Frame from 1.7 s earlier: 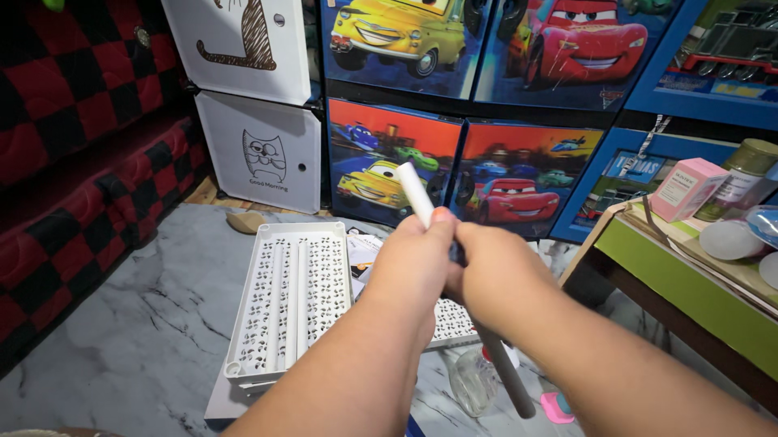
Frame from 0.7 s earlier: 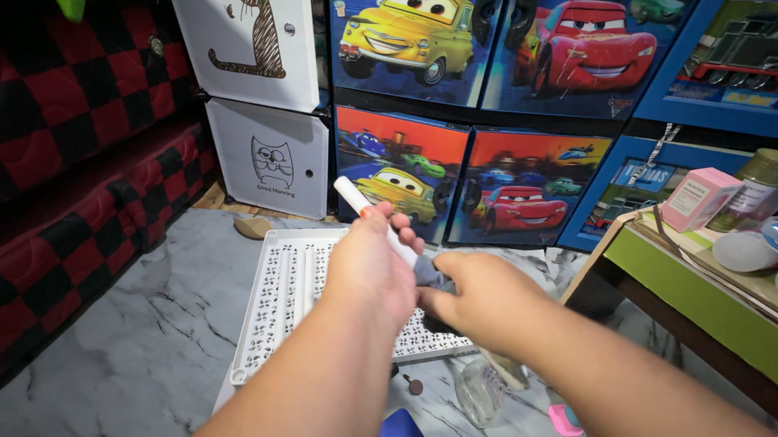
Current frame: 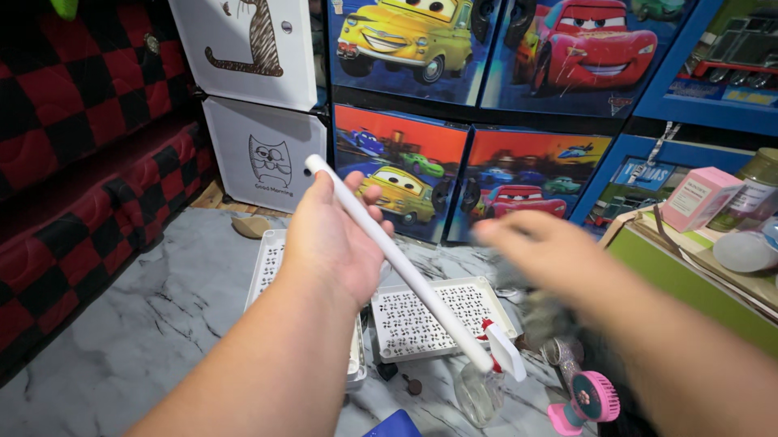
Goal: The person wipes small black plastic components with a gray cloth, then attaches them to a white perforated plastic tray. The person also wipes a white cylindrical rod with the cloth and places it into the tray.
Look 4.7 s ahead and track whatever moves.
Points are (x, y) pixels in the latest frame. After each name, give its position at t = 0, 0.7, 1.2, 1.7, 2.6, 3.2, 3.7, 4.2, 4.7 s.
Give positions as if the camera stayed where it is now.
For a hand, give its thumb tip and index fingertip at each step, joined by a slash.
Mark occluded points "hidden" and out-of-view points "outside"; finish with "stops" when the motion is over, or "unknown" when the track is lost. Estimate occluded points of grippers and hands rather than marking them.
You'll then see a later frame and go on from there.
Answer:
white cylindrical rod: (399, 262) (481, 279) (449, 292) (471, 314) (430, 249) (474, 318) (408, 252) (370, 241) (441, 277)
gray cloth: (541, 310) (515, 302) (514, 317) (477, 269) (488, 314) (454, 308) (468, 347) (451, 357) (487, 264)
left hand: (321, 176)/(360, 174) (323, 236)/(311, 206) (391, 201)/(403, 203) (445, 207)/(454, 212) (366, 192)/(372, 183) (399, 208)/(416, 204) (376, 218)/(391, 212) (338, 209)/(357, 200) (451, 244)/(452, 249)
right hand: (487, 234)/(500, 239) (452, 263)/(464, 276) (463, 262)/(467, 275) (478, 207)/(455, 201) (450, 278)/(442, 279) (433, 272)/(429, 287) (434, 303)/(426, 314) (424, 294)/(419, 322) (488, 211)/(468, 224)

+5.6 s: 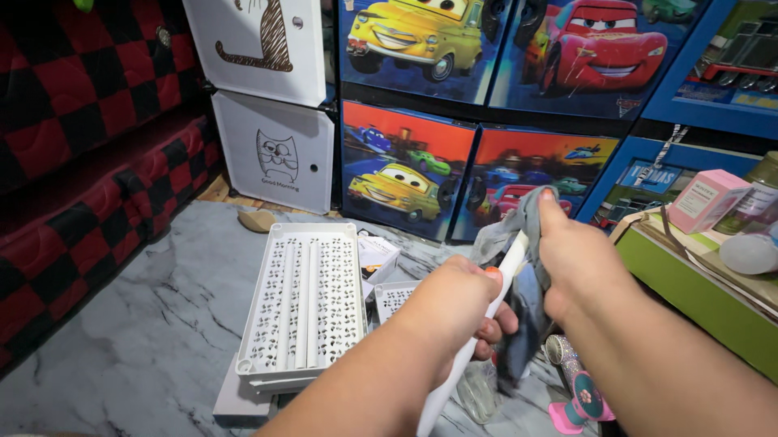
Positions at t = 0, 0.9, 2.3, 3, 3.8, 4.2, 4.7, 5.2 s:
white cylindrical rod: (474, 334) (468, 306) (429, 296) (353, 260) (425, 346) (418, 339) (349, 284) (317, 273)
gray cloth: (520, 279) (488, 262) (467, 274) (416, 360) (452, 406) (443, 408) (381, 355) (374, 384)
white cylindrical rod: (312, 303) (312, 303) (312, 303) (312, 303) (312, 286) (312, 284) (306, 287) (286, 284)
left hand: (497, 278)/(499, 283) (481, 277)/(494, 313) (425, 290)/(433, 323) (370, 266)/(385, 274) (332, 347)/(333, 332) (332, 350)/(328, 348) (316, 335)/(315, 331) (295, 334)/(293, 319)
right hand: (543, 194)/(514, 217) (497, 210)/(485, 231) (479, 208)/(463, 225) (394, 298)/(385, 332) (438, 365)/(431, 382) (434, 371)/(427, 386) (369, 318)/(377, 329) (319, 336)/(329, 316)

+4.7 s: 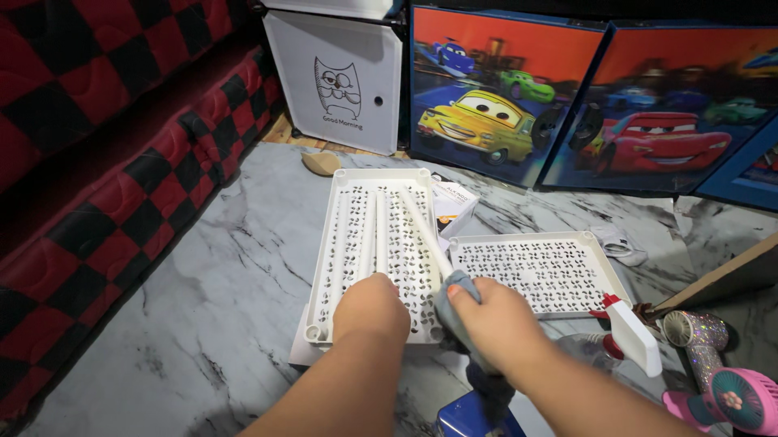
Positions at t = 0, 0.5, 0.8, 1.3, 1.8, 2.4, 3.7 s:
white cylindrical rod: (440, 257) (401, 245) (450, 256) stops
gray cloth: (468, 334) (461, 372) (455, 366) (473, 261) (594, 205) (653, 254) (698, 250)
white cylindrical rod: (381, 249) (353, 246) (346, 242) (425, 211) (571, 249) (681, 331) outside
left hand: (391, 303)/(389, 297) (367, 300)/(364, 281) (362, 299)/(361, 278) (413, 244)/(413, 224) (487, 266)/(481, 254) (561, 300)/(558, 284) (637, 271)/(664, 309)
right hand: (454, 289)/(462, 300) (396, 308)/(405, 281) (396, 309)/(414, 285) (497, 198)/(471, 212) (665, 152)/(633, 152) (735, 180)/(697, 181) outside/(731, 172)

